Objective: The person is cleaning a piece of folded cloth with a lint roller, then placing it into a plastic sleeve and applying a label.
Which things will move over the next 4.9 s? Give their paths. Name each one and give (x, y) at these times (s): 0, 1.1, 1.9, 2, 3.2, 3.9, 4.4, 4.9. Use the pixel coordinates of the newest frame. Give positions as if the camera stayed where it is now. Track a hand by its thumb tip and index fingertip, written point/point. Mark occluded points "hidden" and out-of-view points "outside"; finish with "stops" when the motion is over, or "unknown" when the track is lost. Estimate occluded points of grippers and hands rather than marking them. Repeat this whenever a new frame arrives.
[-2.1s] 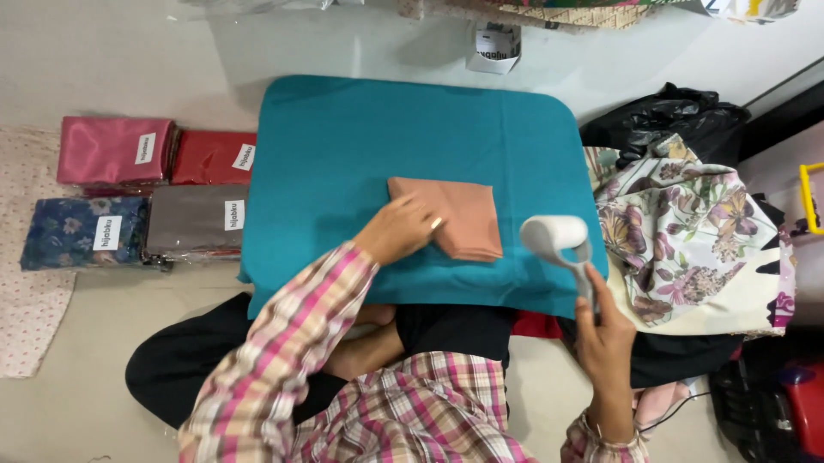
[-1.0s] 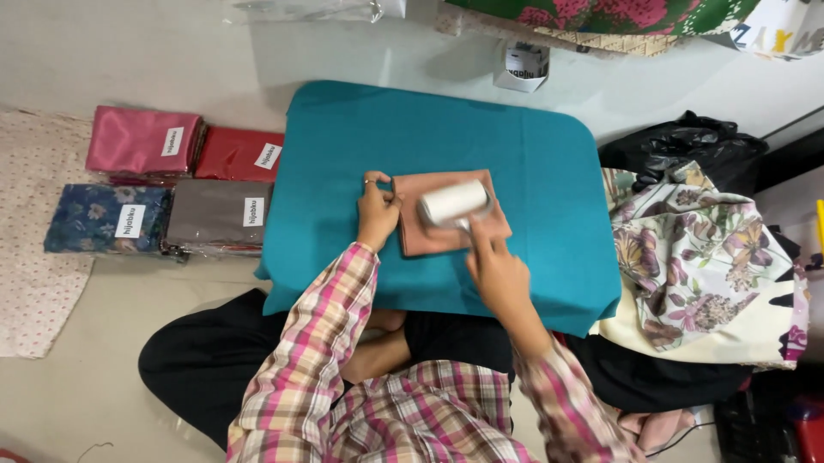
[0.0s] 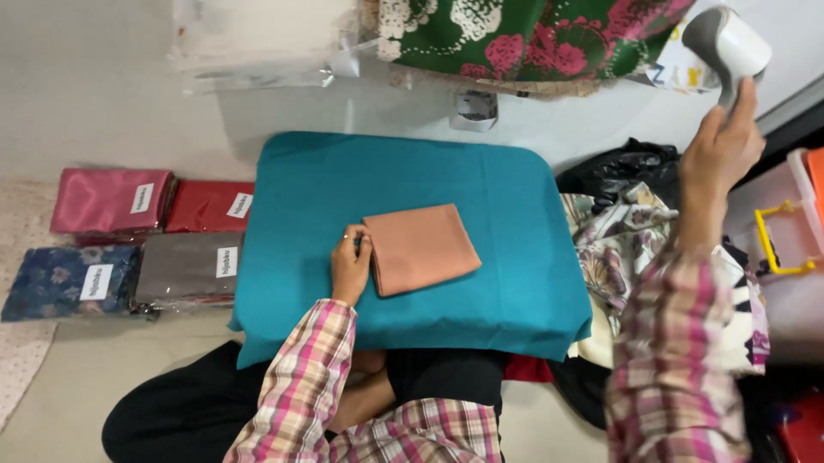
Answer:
white lint roller with grey handle: (727, 62) (659, 133) stops
folded peach cloth: (421, 248) (486, 277) (501, 269) (501, 269) hidden (514, 284) stops
clear plastic sleeve: hidden hidden hidden hidden (229, 52) (364, 223) (370, 255) (366, 252)
left hand: (365, 238)/(368, 236) (472, 259)/(478, 248) (309, 24)/(278, 28) unknown
right hand: (728, 106)/(748, 78) (479, 277)/(481, 262) (482, 293)/(481, 262) (481, 292)/(480, 262) (266, 43)/(296, 53) (416, 226)/(418, 219) (488, 253)/(485, 249) (424, 346)/(416, 327)

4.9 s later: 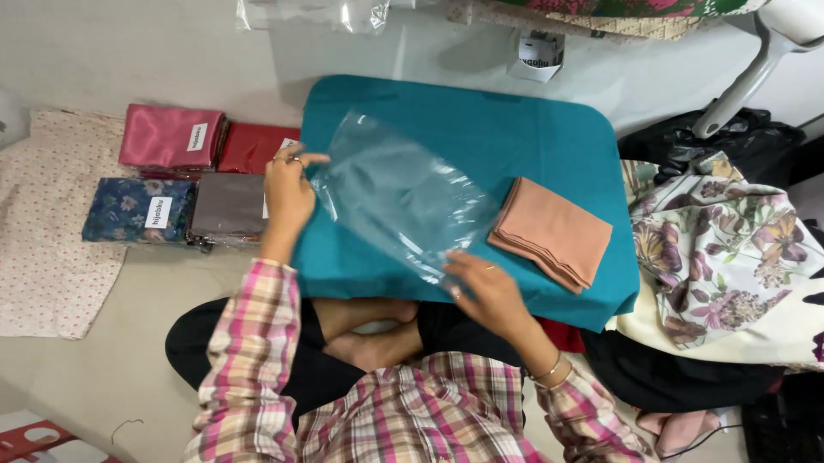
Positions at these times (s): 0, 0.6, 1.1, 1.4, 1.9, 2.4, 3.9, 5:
folded peach cloth: (551, 233) (551, 233) (555, 228) (545, 224) (541, 224) (515, 249) (412, 239) (447, 232)
clear plastic sleeve: (402, 195) (359, 209) (362, 204) (362, 204) (353, 197) (369, 206) (357, 186) (388, 167)
left hand: (306, 180)/(325, 163) (437, 237)/(435, 199) (519, 241)/(520, 239) (510, 244)/(506, 236) (406, 242)/(402, 240) (414, 260)/(424, 242) (413, 231)/(358, 226) (430, 205)/(429, 210)
right hand: (452, 290)/(446, 271) (542, 262)/(540, 242) (570, 277)/(568, 267) (563, 257)/(560, 240) (551, 242)/(551, 233) (540, 262)/(536, 255) (439, 266)/(444, 263) (457, 242)/(456, 217)

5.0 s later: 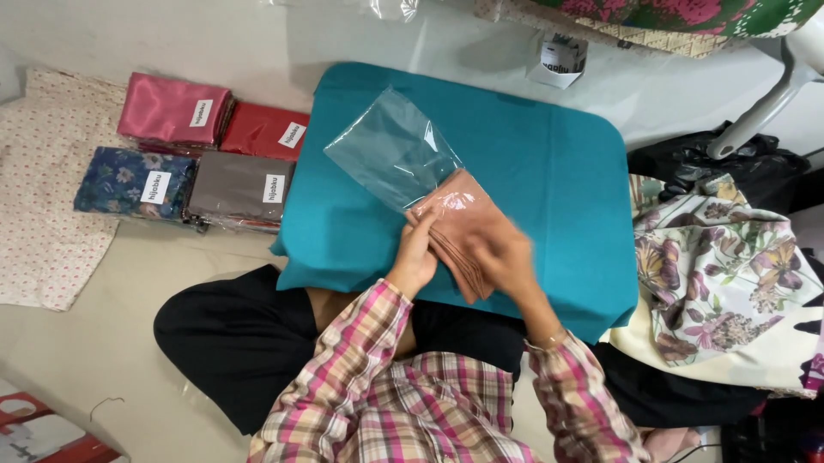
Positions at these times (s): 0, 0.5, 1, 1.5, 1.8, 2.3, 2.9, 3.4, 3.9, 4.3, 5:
folded peach cloth: (461, 231) (502, 234) (501, 243) (482, 243) (474, 239) (472, 217) (447, 191) (441, 196) stops
clear plastic sleeve: (403, 161) (453, 128) (448, 181) (445, 211) (446, 211) (461, 199) (461, 212) (457, 220) (448, 220) (446, 218) (442, 217)
left hand: (441, 203)/(439, 208) (475, 206)/(477, 205) (480, 236)/(477, 229) (479, 239)/(474, 240) (485, 251)/(479, 256) (489, 278)/(473, 262) (484, 298)/(477, 277) (452, 295)/(445, 299) (450, 300)/(442, 306) (451, 301)/(441, 309) (428, 271)/(435, 285)
right hand: (466, 242)/(468, 217) (536, 254)/(520, 240) (518, 257)/(528, 242) (506, 249)/(503, 244) (498, 246)/(498, 260) (486, 240)/(492, 229) (464, 223)/(475, 211) (503, 282)/(492, 286) (395, 202)/(408, 166) (387, 200)/(398, 163) (438, 304)/(430, 224)

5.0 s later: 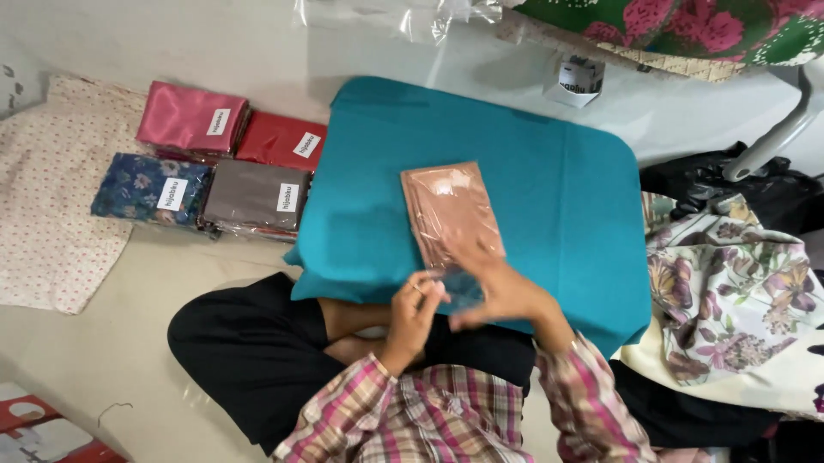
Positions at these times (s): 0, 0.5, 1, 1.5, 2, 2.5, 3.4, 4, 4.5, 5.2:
folded peach cloth: (452, 215) (464, 199) (463, 238) (433, 225) (438, 224) (438, 225) (438, 225) (438, 225) (445, 234) (443, 231)
clear plastic sleeve: (455, 231) (491, 201) (485, 239) (458, 235) (461, 242) (463, 242) (457, 237) (456, 239) (463, 246) (464, 247)
white hijabku label: hidden hidden hidden hidden hidden (569, 83) (593, 195) (543, 296) (470, 231) (436, 210)
left hand: (440, 284)/(446, 298) (471, 259)/(475, 227) (465, 256)/(457, 224) (472, 236)/(471, 200) (488, 272)/(495, 236) (488, 273)/(495, 237) (511, 303)/(538, 281) (527, 285)/(526, 284) (547, 304)/(546, 305) (444, 233)/(445, 208)
right hand: (448, 318)/(441, 238) (546, 202)/(538, 180) (560, 245)/(560, 240) (572, 195)/(571, 194) (569, 82)/(569, 74) (567, 88)/(569, 73) (593, 201)/(597, 171) (546, 297)/(543, 286) (511, 259)/(483, 235) (448, 238)/(430, 216)

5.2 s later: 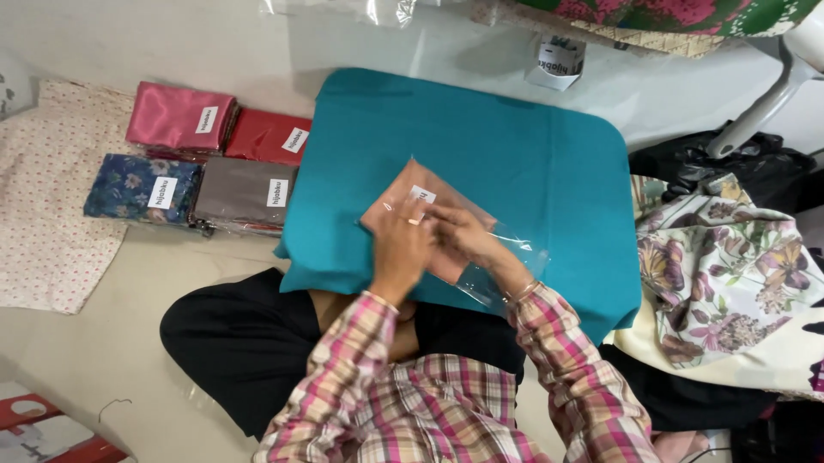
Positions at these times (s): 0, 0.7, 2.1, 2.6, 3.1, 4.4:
folded peach cloth: (427, 221) (423, 219) (423, 219) (425, 220) (482, 206) (459, 209)
clear plastic sleeve: (449, 237) (445, 236) (446, 233) (447, 234) (511, 191) (458, 228)
white hijabku label: (421, 201) (425, 203) (401, 187) (405, 191) hidden hidden
left hand: (429, 223)/(429, 198) (415, 223)/(413, 200) (413, 225)/(412, 200) (484, 230)/(498, 204) (501, 184)/(493, 170) (418, 270)/(416, 265)
right hand: (434, 228)/(416, 207) (434, 232)/(422, 205) (427, 220)/(422, 191) (550, 257)/(534, 245) (533, 268)/(565, 209) (489, 286)/(488, 282)

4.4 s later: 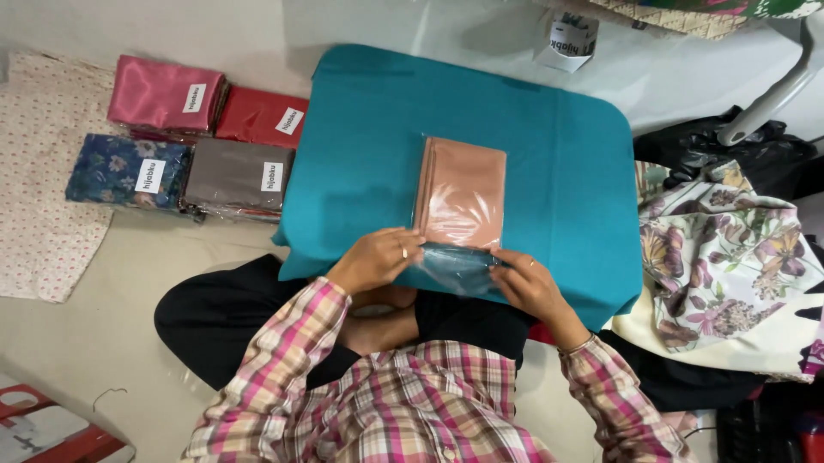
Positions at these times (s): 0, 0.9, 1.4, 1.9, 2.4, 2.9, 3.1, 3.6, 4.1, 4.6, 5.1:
folded peach cloth: (462, 194) (459, 195) (459, 193) (459, 193) (459, 193) (459, 193) (459, 193) (459, 193) (459, 193) (460, 183) (461, 213)
clear plastic sleeve: (461, 213) (459, 198) (459, 193) (459, 193) (459, 193) (459, 193) (459, 193) (459, 193) (459, 193) (460, 184) (460, 211)
left hand: (421, 257)/(419, 252) (415, 208)/(412, 211) (453, 206)/(448, 172) (451, 206)/(441, 168) (446, 205)/(438, 173) (441, 207)/(436, 174) (439, 209)/(435, 175) (439, 210)/(435, 178) (438, 207)/(435, 180) (442, 236)/(444, 202) (425, 171)/(412, 181)
right hand: (493, 273)/(492, 269) (440, 217)/(438, 188) (429, 197)/(433, 154) (441, 178)/(441, 147) (439, 190)/(437, 154) (440, 192)/(436, 155) (441, 192)/(439, 157) (440, 195)/(438, 161) (455, 243)/(461, 210) (489, 227)/(490, 218) (504, 175)/(504, 161)

